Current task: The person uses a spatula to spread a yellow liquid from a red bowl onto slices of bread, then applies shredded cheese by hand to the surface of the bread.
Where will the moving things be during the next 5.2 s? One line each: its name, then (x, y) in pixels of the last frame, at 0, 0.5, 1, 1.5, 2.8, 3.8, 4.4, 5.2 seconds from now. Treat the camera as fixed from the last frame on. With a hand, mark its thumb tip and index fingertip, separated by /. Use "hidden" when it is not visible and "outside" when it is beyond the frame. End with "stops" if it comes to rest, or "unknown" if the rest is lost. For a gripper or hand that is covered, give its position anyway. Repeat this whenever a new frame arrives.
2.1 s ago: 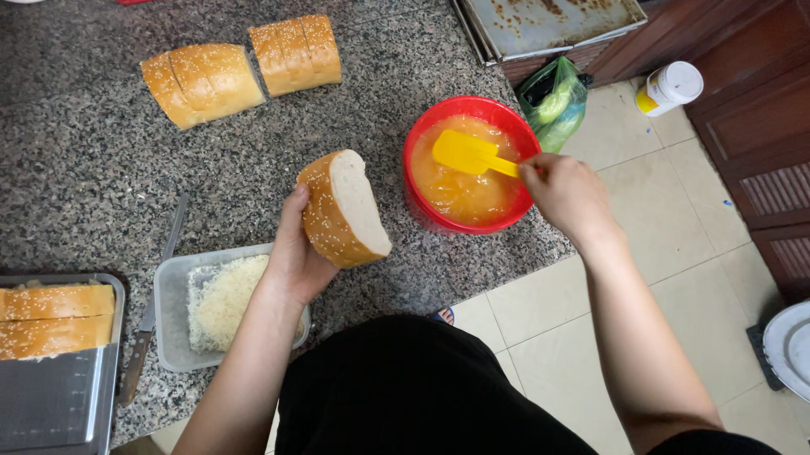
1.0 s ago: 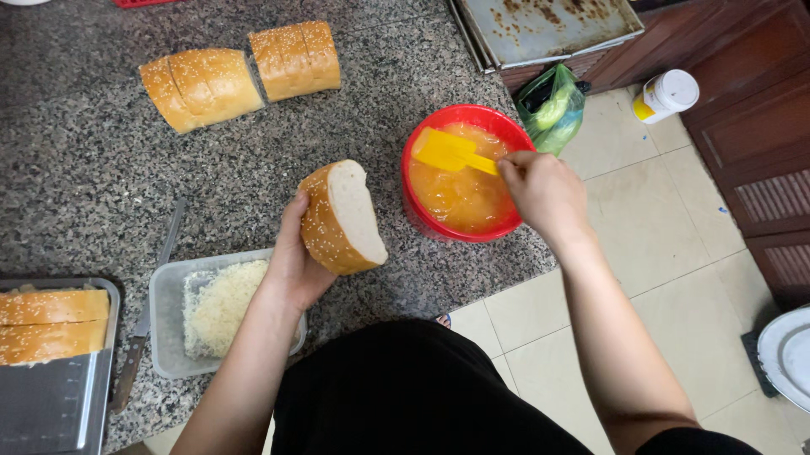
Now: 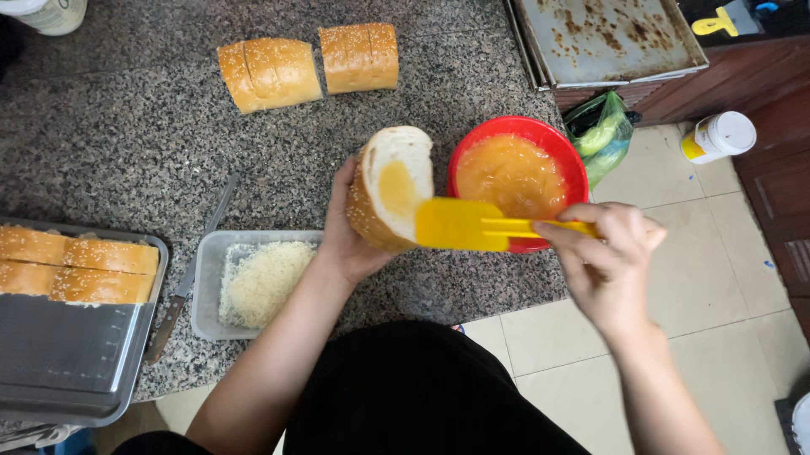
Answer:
sesame bread piece: (390, 190) (403, 201) (403, 203) (407, 217) (413, 227) (416, 234) (403, 203) (391, 186)
yellow spatula: (491, 226) (486, 185) (479, 189) (490, 179) (519, 177) (509, 161) (485, 202) (503, 178)
left hand: (348, 159)/(410, 153) (360, 170)/(419, 162) (362, 171)/(418, 157) (367, 177)/(423, 166) (391, 182)/(445, 182) (409, 196)/(448, 191) (365, 175)/(418, 168) (350, 167)/(399, 156)
right hand: (552, 240)/(542, 226) (524, 217)/(520, 205) (530, 207)/(529, 192) (551, 192)/(547, 180) (577, 189)/(576, 175) (560, 176)/(556, 163) (540, 224)/(537, 207) (552, 205)/(554, 194)

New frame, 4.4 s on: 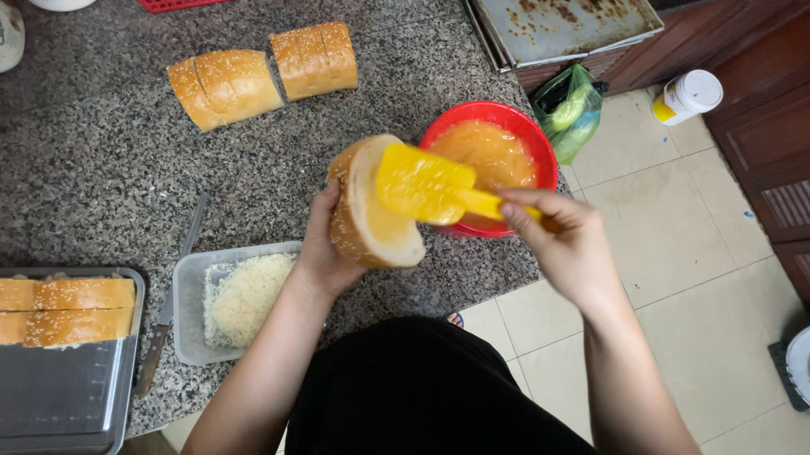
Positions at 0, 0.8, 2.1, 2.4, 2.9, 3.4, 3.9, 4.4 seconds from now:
sesame bread piece: (372, 205) (357, 189) (347, 178) (343, 174) (347, 172) (327, 164) (341, 165) (329, 172)
yellow spatula: (452, 195) (467, 169) (441, 188) (445, 191) (464, 174) (445, 211) (480, 183) (494, 202)
left hand: (328, 181)/(383, 168) (311, 176)/(362, 158) (326, 189)/(335, 156) (316, 183)/(340, 156) (318, 187)/(345, 155) (321, 192)/(322, 147) (325, 194)/(329, 146) (286, 177)/(322, 147)
right hand: (507, 211)/(502, 194) (517, 191)/(517, 179) (499, 232)/(498, 211) (506, 234)/(504, 211) (510, 215)/(504, 199) (491, 237)/(485, 230) (527, 211)/(523, 200) (548, 233)/(540, 219)

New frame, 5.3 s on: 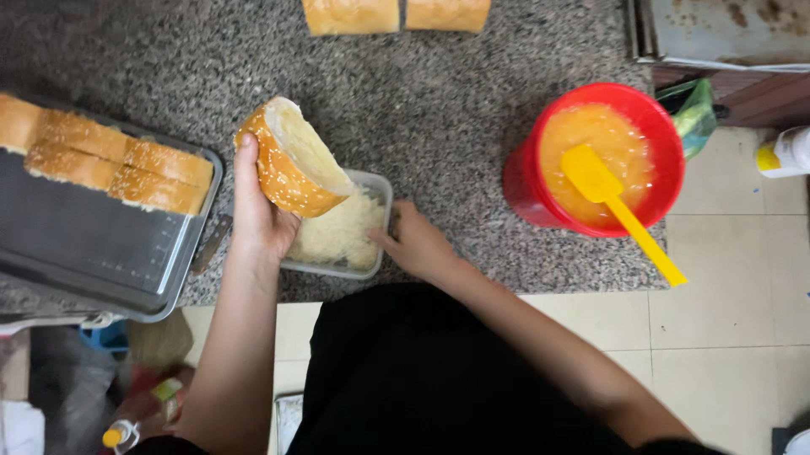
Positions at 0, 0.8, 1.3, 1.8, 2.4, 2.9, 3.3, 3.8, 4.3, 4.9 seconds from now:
sesame bread piece: (294, 157) (345, 203) (341, 209) (342, 208) (343, 206) (384, 208) (391, 221) (388, 221) stops
clear plastic container of shredded cheese: (332, 224) (404, 216) stops
left hand: (244, 139)/(285, 121) (292, 177)/(348, 168) (290, 183)/(347, 172) (294, 183)/(353, 172) (293, 181)/(352, 167) (337, 170)/(403, 168) (351, 180)/(409, 176) (343, 179)/(403, 174) (336, 171)/(409, 166) (341, 176)/(402, 172)
right hand: (371, 234)/(396, 211) (415, 226)/(418, 212) (411, 218)/(416, 212) (416, 210)/(420, 204) (424, 210)/(430, 204) (380, 237)/(374, 219) (397, 177)/(405, 168) (411, 179)/(417, 165) (396, 262)/(398, 246) (403, 191)/(407, 181)

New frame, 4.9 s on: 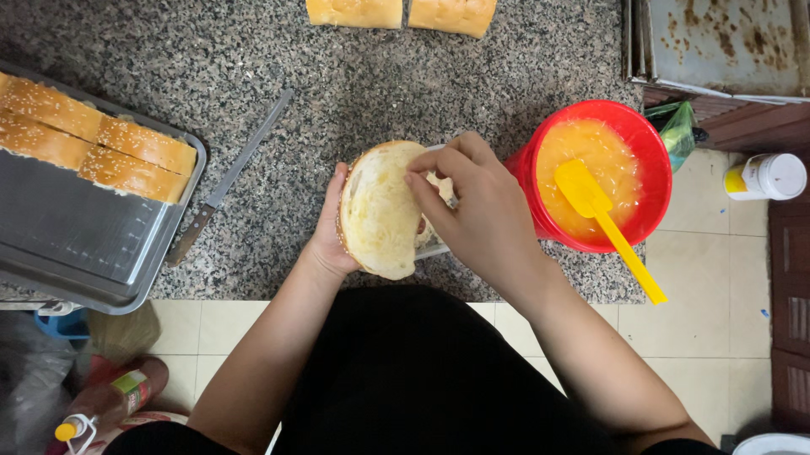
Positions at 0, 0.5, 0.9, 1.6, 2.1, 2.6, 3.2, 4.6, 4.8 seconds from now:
sesame bread piece: (381, 209) (384, 210) (380, 210) (381, 212) (381, 202) (381, 198) (385, 203) (393, 184) (393, 184)
left hand: (339, 162)/(402, 163) (344, 163)/(405, 165) (342, 165)/(402, 165) (340, 164)/(401, 165) (338, 163)/(401, 165) (334, 157)/(408, 159) (341, 158)/(407, 161) (356, 157)/(409, 150) (359, 159)/(411, 153)
right hand: (414, 183)/(418, 172) (390, 203)/(395, 190) (386, 198)/(398, 185) (391, 193)/(398, 184) (374, 235)/(381, 220) (368, 259)/(373, 243) (393, 226)/(400, 209) (419, 210)/(440, 143) (412, 217)/(433, 144)

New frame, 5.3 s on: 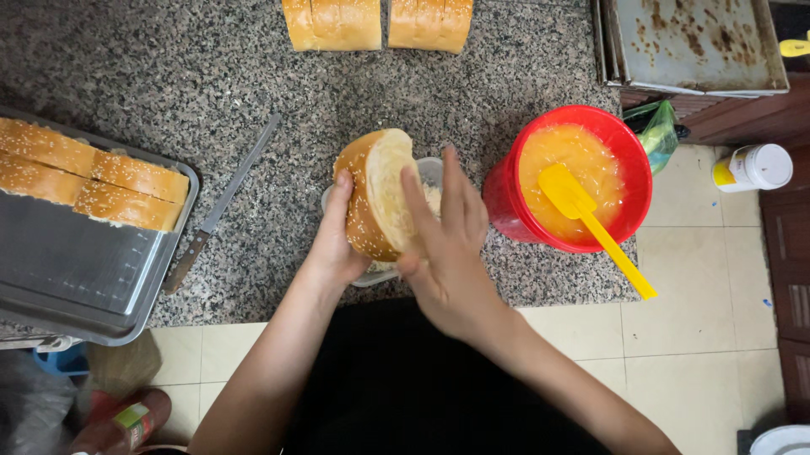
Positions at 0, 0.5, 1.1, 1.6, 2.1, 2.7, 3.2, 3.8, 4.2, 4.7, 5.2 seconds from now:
sesame bread piece: (377, 193) (369, 186) (365, 182) (369, 181) (365, 182) (363, 181) (384, 177) (430, 204) (404, 221) (350, 199) (316, 211)
left hand: (339, 171)/(385, 163) (323, 167)/(370, 155) (314, 161)/(366, 145) (318, 159)/(363, 140) (327, 165)/(367, 150) (322, 165)/(361, 150) (354, 182)/(356, 159) (372, 225)/(359, 159) (404, 211)/(402, 189) (304, 175)/(352, 168) (257, 183)/(335, 163)
right hand: (399, 254)/(411, 171) (395, 272)/(409, 190) (416, 254)/(450, 178) (412, 236)/(428, 173) (374, 274)/(403, 186) (356, 315)/(366, 241) (391, 249)/(410, 199) (475, 183)/(447, 152) (464, 213)/(462, 173) (424, 236)/(423, 231) (397, 240)/(397, 237)

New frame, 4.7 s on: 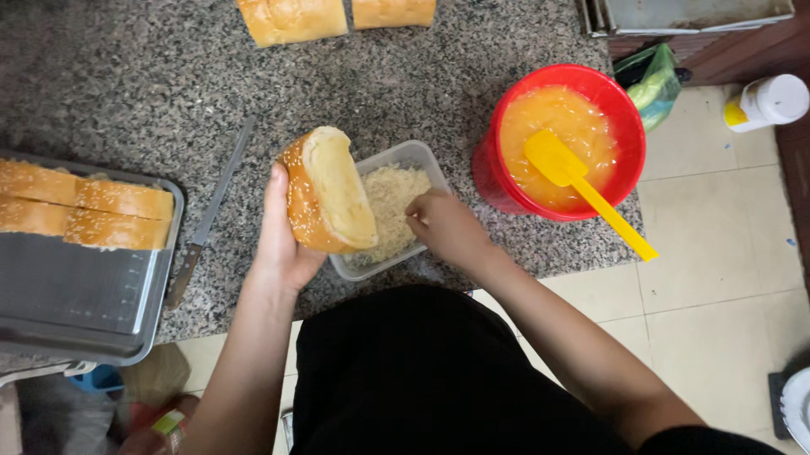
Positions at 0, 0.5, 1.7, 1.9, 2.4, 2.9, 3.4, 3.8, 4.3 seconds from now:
sesame bread piece: (325, 190) (290, 205) (341, 208) (340, 208) (340, 205) (341, 204) (341, 204) (346, 213) (341, 211)
left hand: (273, 170)/(324, 157) (225, 183)/(303, 154) (285, 174)/(357, 163) (285, 173)/(356, 162) (279, 175)/(352, 158) (279, 174)/(352, 158) (277, 173)/(352, 156) (289, 177)/(358, 162) (278, 176)/(350, 159)
right hand: (409, 219)/(409, 214) (387, 225)/(387, 222) (330, 160)/(324, 125) (339, 159)/(332, 132) (337, 230)/(346, 219) (327, 241)/(334, 226) (343, 214)/(341, 199) (344, 175)/(347, 162) (372, 181)/(355, 168)

